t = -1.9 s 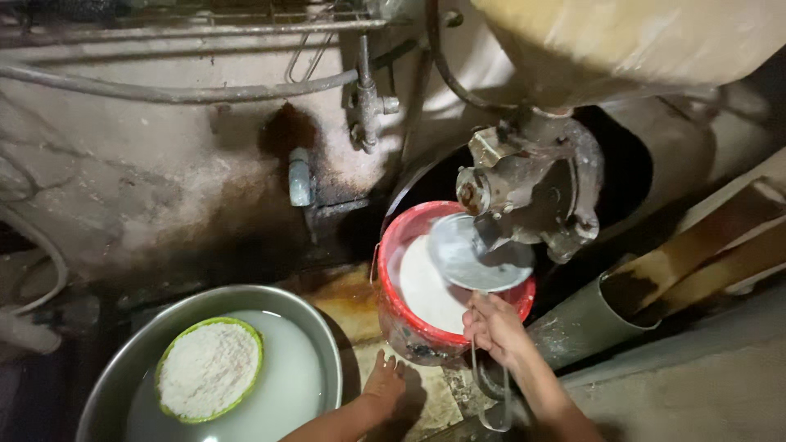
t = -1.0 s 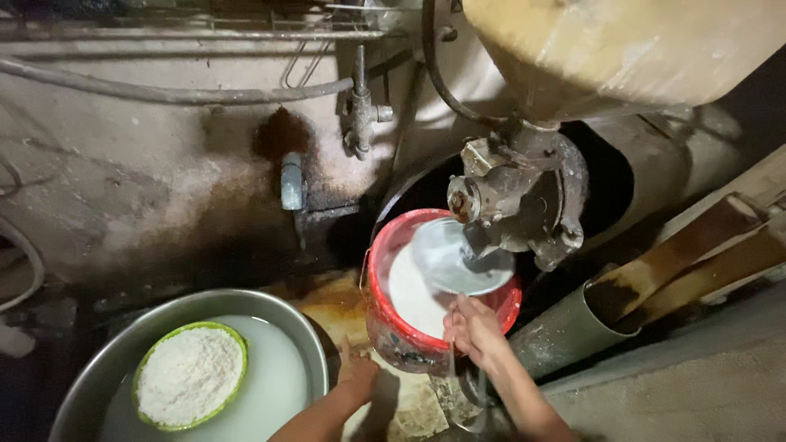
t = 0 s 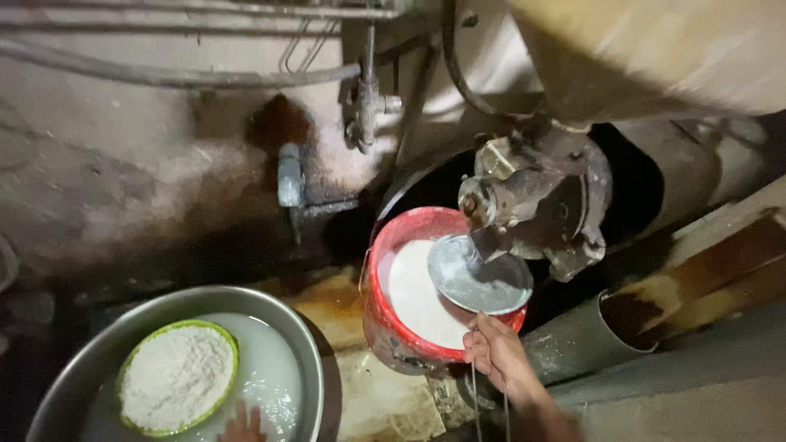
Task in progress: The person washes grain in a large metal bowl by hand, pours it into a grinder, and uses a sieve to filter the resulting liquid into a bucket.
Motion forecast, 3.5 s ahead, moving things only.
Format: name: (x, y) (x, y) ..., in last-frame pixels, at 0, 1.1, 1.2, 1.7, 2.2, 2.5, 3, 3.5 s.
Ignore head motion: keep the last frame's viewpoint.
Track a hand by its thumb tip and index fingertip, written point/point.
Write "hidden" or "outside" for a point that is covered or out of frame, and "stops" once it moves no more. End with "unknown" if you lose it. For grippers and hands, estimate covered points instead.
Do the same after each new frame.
metal sieve with wire handle: (479, 276) (479, 261) (460, 259) (467, 268) stops
left hand: (263, 423)/(256, 403) (421, 248)/(398, 262) (420, 245)/(396, 259) (431, 250)/(403, 257) (436, 251)/(406, 259) (432, 250)/(399, 261) (435, 250)/(412, 262) (436, 252)/(413, 260)
right hand: (478, 314)/(470, 327) (455, 288)/(445, 301) (453, 289)/(444, 304) (456, 300)/(448, 310) stops

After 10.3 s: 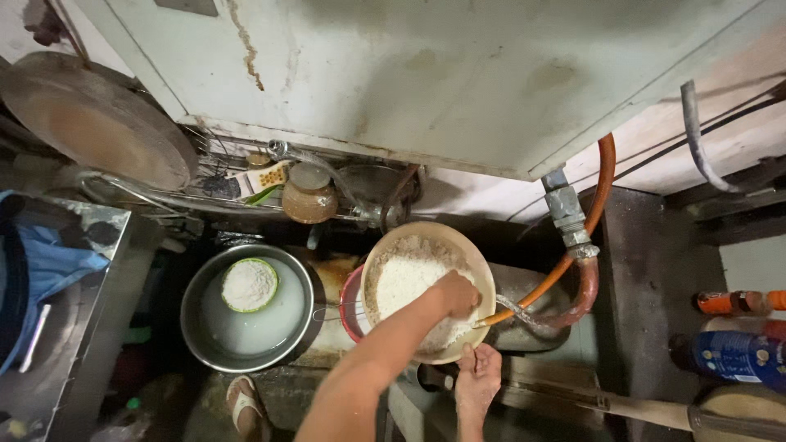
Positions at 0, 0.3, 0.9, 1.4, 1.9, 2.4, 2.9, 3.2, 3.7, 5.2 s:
orange water hose: (596, 211) (596, 211) (596, 211) (596, 211) (596, 211) (605, 228) (653, 274) (656, 272) (620, 252) (639, 245)
left hand: (466, 306)/(467, 309) (448, 304)/(456, 310) (450, 244)/(438, 245) (448, 304)/(449, 306) (430, 316)/(441, 302) (446, 306)/(459, 285) (457, 272)/(450, 297) (448, 267)/(453, 269) (453, 290)/(444, 278) (430, 295)/(437, 282)
right hand: (471, 348)/(477, 347) (469, 348)/(476, 347) (468, 348)/(474, 348) (469, 347)/(475, 348) (474, 345)/(484, 342) (500, 315)/(498, 322) (497, 330)/(510, 329) (498, 325)/(510, 328) (499, 317)/(515, 328) (496, 315)/(508, 321)

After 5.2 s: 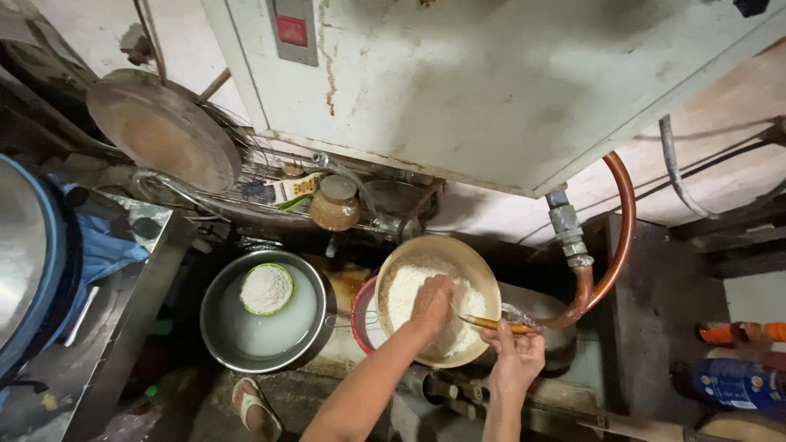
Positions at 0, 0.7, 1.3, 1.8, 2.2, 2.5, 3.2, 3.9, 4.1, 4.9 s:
left hand: (441, 302)/(449, 291) (459, 345)/(470, 308) (467, 341)/(486, 313) (450, 263)/(462, 286) (453, 278)/(461, 277) (448, 303)/(458, 286) (449, 278)/(458, 293) (455, 270)/(466, 288) (439, 310)/(462, 296) (431, 297)/(442, 293)
right hand: (502, 321)/(514, 328) (507, 321)/(514, 332) (498, 323)/(508, 333) (497, 329)/(507, 336) (501, 327)/(511, 338) (506, 323)/(518, 339) (507, 324)/(515, 338) (501, 325)/(510, 340) (499, 327)/(510, 336) (495, 330)/(496, 330)

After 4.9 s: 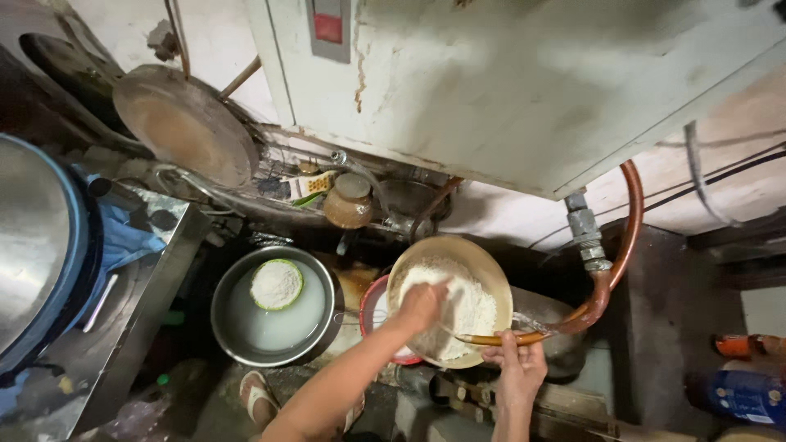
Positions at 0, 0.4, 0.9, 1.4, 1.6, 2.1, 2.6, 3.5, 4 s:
orange water hose: (628, 247) (624, 246) (631, 247) (642, 257) (644, 259) (593, 273) (592, 280) (584, 282) (584, 282)
left hand: (443, 296)/(454, 293) (385, 301)/(384, 296) (385, 302)/(385, 305) (383, 305)/(389, 307) (388, 304)/(388, 308) (393, 318)/(387, 316) (396, 319)/(387, 312) (393, 314)/(388, 314) (382, 316)/(382, 310)
right hand: (508, 331)/(508, 332) (500, 326)/(499, 326) (498, 310)/(502, 310) (520, 318)/(524, 332) (519, 323)/(527, 340) (491, 323)/(494, 330) (491, 325)/(490, 325) (526, 360)/(528, 359) (489, 409)/(490, 408)

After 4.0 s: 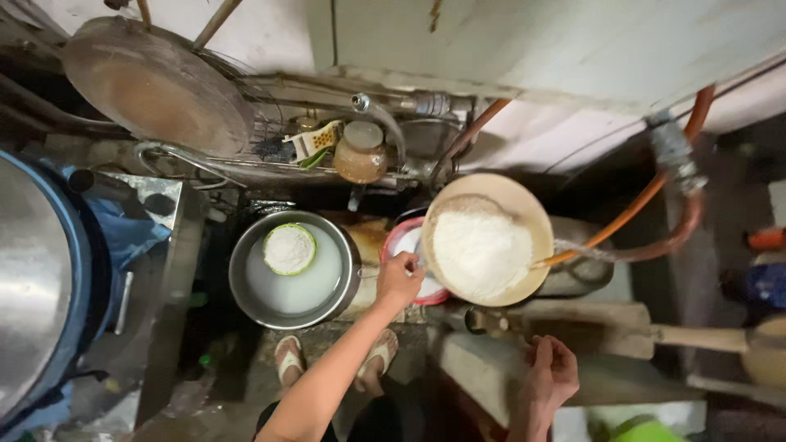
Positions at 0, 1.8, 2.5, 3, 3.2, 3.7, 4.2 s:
left hand: (422, 270)/(419, 263) (310, 296)/(303, 297) (312, 279)/(314, 281) (377, 265)/(375, 260) (376, 270)/(377, 272) (388, 291)/(375, 295) (380, 272)/(376, 273)
right hand: (548, 341)/(546, 339) (346, 287)/(342, 284) (314, 279)/(314, 273) (364, 293)/(367, 288) (388, 276)/(378, 277) (414, 265)/(415, 262) (418, 289)/(417, 288)

